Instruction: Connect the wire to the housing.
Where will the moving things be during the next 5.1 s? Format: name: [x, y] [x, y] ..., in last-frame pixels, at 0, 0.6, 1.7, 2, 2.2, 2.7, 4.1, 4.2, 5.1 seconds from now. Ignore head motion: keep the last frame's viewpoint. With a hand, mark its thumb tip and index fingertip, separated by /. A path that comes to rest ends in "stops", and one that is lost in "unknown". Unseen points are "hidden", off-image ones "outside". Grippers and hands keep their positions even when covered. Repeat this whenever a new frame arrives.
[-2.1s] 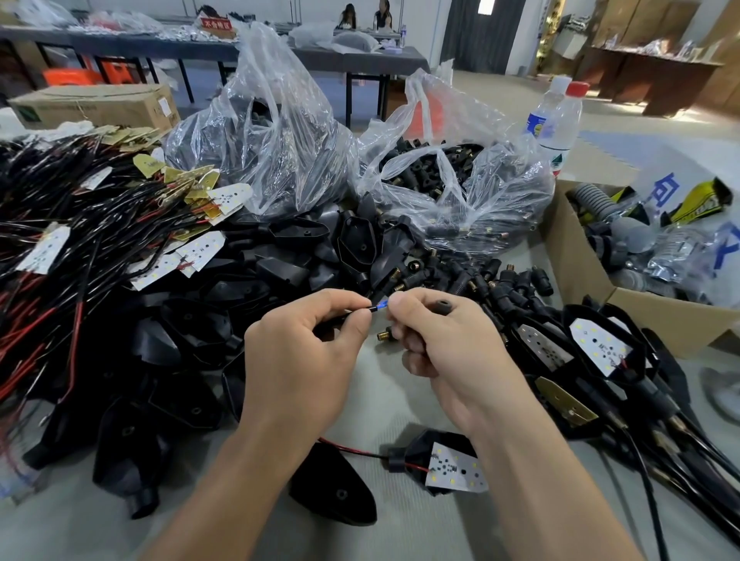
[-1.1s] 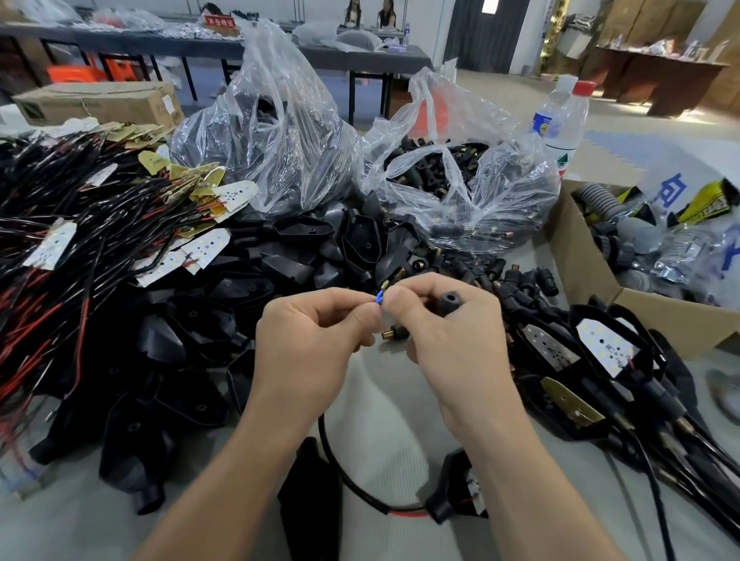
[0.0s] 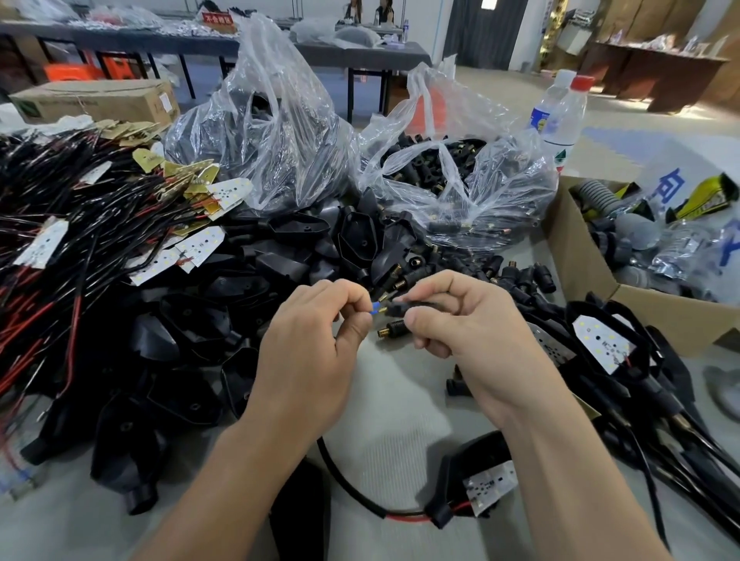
black plastic lamp housing: [468, 477] [462, 481] [468, 488] [482, 498] [480, 498] [484, 500] [491, 501] [492, 501] [485, 503]
black sleeved wire with white LED board: [332, 465] [328, 460] [326, 464] [345, 471] [340, 445] [343, 446] [346, 452] [346, 454] [339, 458]
black connector stem with brass thread: [410, 309] [399, 304] [389, 316] [388, 324] [397, 310] [400, 311] [408, 311] [409, 314] [393, 320]
left hand: [364, 315]/[371, 316] [369, 315]/[369, 309] [346, 309]/[347, 289] [354, 309]/[350, 292] [350, 300]/[350, 284] [362, 311]/[376, 304] [372, 309]/[374, 297] [373, 311]/[376, 305] [358, 316]/[375, 315]
right hand: [407, 324]/[408, 306] [392, 319]/[394, 300] [387, 339]/[392, 319] [383, 342]/[386, 324] [392, 330]/[403, 308] [394, 334]/[406, 313] [406, 336]/[416, 313] [406, 339]/[414, 315] [394, 351]/[403, 329]

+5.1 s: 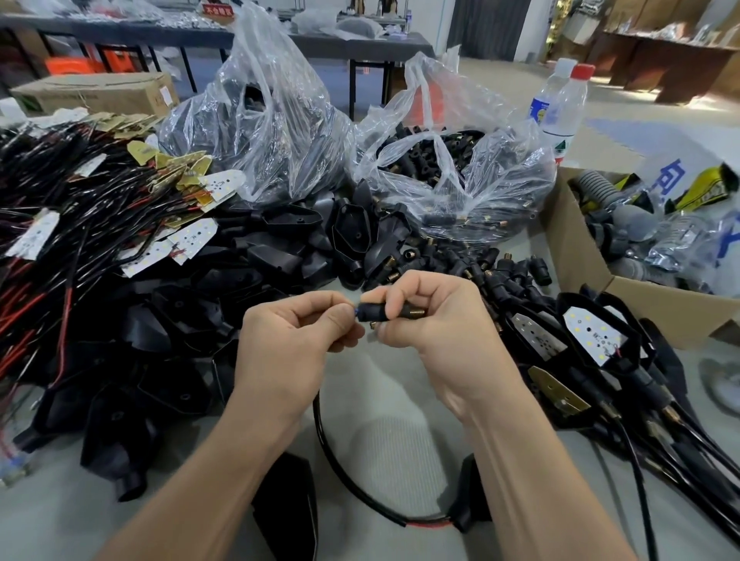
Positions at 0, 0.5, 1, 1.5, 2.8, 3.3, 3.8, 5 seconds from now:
black plastic lamp housing: [469, 493] [468, 493] [470, 503] [526, 449] [518, 434] [534, 433] hidden [563, 457]
black sleeved wire with white LED board: [326, 448] [330, 454] [341, 470] [355, 483] [364, 480] [370, 470] [384, 453] [400, 430]
black connector stem with brass thread: [382, 311] [374, 308] [377, 312] [393, 317] [385, 322] [389, 322] [409, 317] [401, 318]
left hand: [348, 307]/[363, 306] [345, 301]/[359, 303] [340, 309]/[353, 318] [367, 311]/[371, 327] [374, 320]/[364, 352] [397, 340]/[364, 374] [396, 325]/[384, 364] [396, 337]/[397, 329]
right hand: [383, 342]/[390, 320] [379, 337]/[376, 313] [389, 340]/[392, 318] [405, 331]/[401, 314] [381, 282]/[378, 300] [389, 285]/[411, 324] [407, 278]/[407, 309] [394, 281]/[394, 284]

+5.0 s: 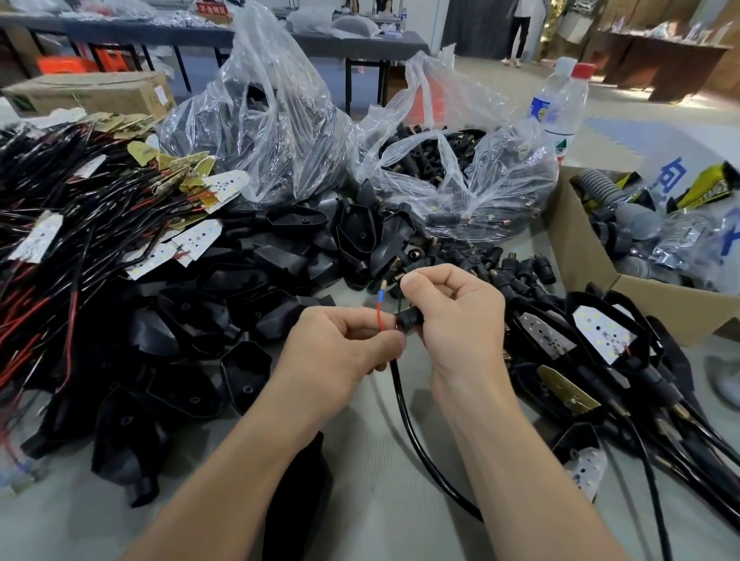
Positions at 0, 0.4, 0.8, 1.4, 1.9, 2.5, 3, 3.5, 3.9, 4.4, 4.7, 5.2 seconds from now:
black plastic lamp housing: [577, 456] [554, 437] [525, 445] [484, 458] [481, 461] [483, 471] [482, 471] [481, 475] stops
black sleeved wire with white LED board: [412, 430] [376, 423] [360, 422] [346, 437] [349, 451] [358, 444] [361, 441] [351, 445] [349, 443] [356, 436] [365, 427] [375, 426]
black connector stem with brass thread: [410, 318] [401, 321] [389, 325] [405, 297] [397, 306] [398, 301] [396, 296] [396, 296] [389, 304] [393, 302] [407, 290] [408, 292]
left hand: [406, 338]/[407, 330] [372, 325]/[379, 313] [367, 304]/[376, 303] [366, 305]/[368, 307] [377, 315]/[376, 316] [377, 314]/[379, 317] [369, 293]/[368, 285] [369, 302]/[369, 291] [362, 315]/[366, 305] [370, 319]/[369, 317] [372, 316]/[371, 318] [380, 328]/[384, 335]
right hand: [403, 281]/[404, 285] [387, 285]/[387, 292] [381, 280]/[369, 313] [408, 306]/[416, 285] [396, 302]/[395, 290] [400, 300]/[412, 282] [398, 295]/[411, 281] [399, 298]/[415, 277] [392, 311]/[403, 288] [396, 308]/[413, 286] [409, 295]/[429, 274] [406, 295]/[417, 274]

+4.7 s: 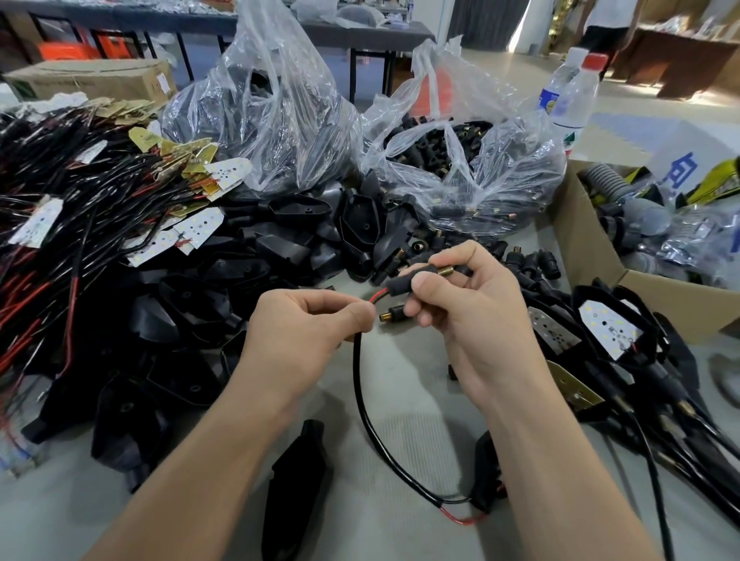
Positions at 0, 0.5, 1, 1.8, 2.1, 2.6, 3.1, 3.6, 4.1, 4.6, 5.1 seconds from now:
black plastic lamp housing: [487, 471] [487, 471] [486, 468] [461, 457] [460, 457] [459, 477] [462, 509] [408, 459] [412, 466] [411, 462] [356, 384]
black sleeved wire with white LED board: [365, 419] [375, 418] [378, 408] [343, 419] [341, 419] [345, 419] [356, 406] [375, 320] [418, 263] [415, 258] [480, 250]
black connector stem with brass thread: [410, 281] [412, 284] [409, 285] [405, 291] [408, 298] [400, 299] [404, 304] [397, 299] [397, 288] [391, 290] [408, 295]
left hand: [375, 308]/[374, 310] [382, 319]/[387, 327] [384, 321]/[391, 326] [374, 308]/[384, 297] [378, 317]/[392, 307] [401, 315]/[387, 278] [401, 325]/[395, 321] [376, 318]/[388, 329] [383, 287]/[407, 322] [391, 304]/[394, 312] [397, 305]/[412, 330]
right hand: [412, 287]/[434, 266] [410, 287]/[421, 265] [408, 286]/[411, 271] [407, 292]/[403, 290] [407, 303]/[401, 290] [394, 284]/[390, 304] [443, 248]/[430, 259] [498, 233]/[477, 240] [411, 255]/[412, 286] [408, 263]/[390, 267] [536, 227]/[522, 229]

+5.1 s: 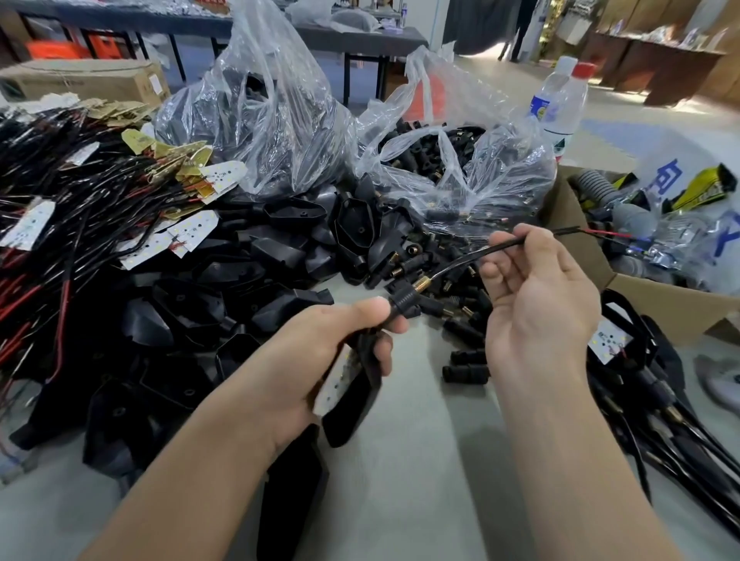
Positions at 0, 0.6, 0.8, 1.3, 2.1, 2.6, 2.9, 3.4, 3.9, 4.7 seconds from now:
black plastic lamp housing: [351, 387] [351, 351] [354, 342] [346, 324] [359, 334] [359, 345] [364, 337] [350, 317] [339, 307] [324, 306]
black sleeved wire with white LED board: [474, 254] [477, 257] [486, 250] [474, 234] [492, 257] [501, 264] [506, 273] [508, 276] [511, 263] [507, 266]
black connector stem with brass thread: [404, 298] [396, 285] [401, 276] [407, 281] [422, 279] [417, 280] [424, 280] [423, 280] [412, 280] [396, 281]
left hand: [393, 309]/[407, 334] [367, 315]/[391, 315] [363, 302]/[385, 323] [370, 340]/[378, 288] [359, 305]/[360, 315] [355, 299]/[362, 317] [363, 299]/[368, 319] [347, 289]/[361, 304] [339, 316]/[363, 280] [333, 302]/[348, 280]
right hand: [528, 232]/[514, 233] [406, 275]/[395, 283] [414, 267]/[404, 263] [414, 267]/[408, 265] [397, 289]/[410, 279] [377, 310]/[396, 282] [383, 308]/[398, 275] [391, 293]/[395, 275] [428, 276]/[411, 270] [424, 277]/[406, 269]

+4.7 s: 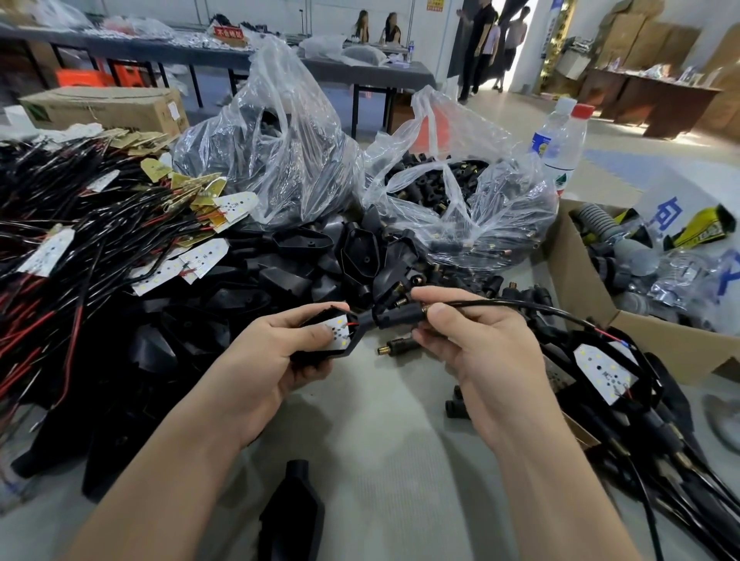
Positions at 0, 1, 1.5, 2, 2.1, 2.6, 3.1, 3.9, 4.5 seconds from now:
black plastic lamp housing: [328, 337] [329, 336] [333, 338] [338, 341] [338, 340] [337, 339] [344, 342] [352, 331] [358, 314]
black sleeved wire with white LED board: [509, 303] [518, 302] [521, 314] [524, 306] [522, 307] [523, 321] [538, 313] [517, 319] [522, 309]
black connector stem with brass thread: [400, 315] [403, 320] [405, 325] [414, 324] [412, 323] [412, 327] [416, 325] [418, 320] [420, 306]
left hand: [337, 333]/[352, 311] [335, 335]/[349, 315] [338, 338]/[355, 322] [343, 334]/[364, 322] [342, 334]/[364, 320] [341, 331]/[354, 320] [343, 335]/[363, 316] [337, 321]/[367, 300] [343, 322]/[348, 297]
right hand: [427, 310]/[410, 303] [431, 307]/[442, 308] [432, 334]/[455, 320] [416, 336]/[419, 309] [415, 338]/[419, 309] [415, 357]/[427, 322] [419, 336]/[427, 319] [415, 328]/[410, 306] [426, 301]/[415, 291]

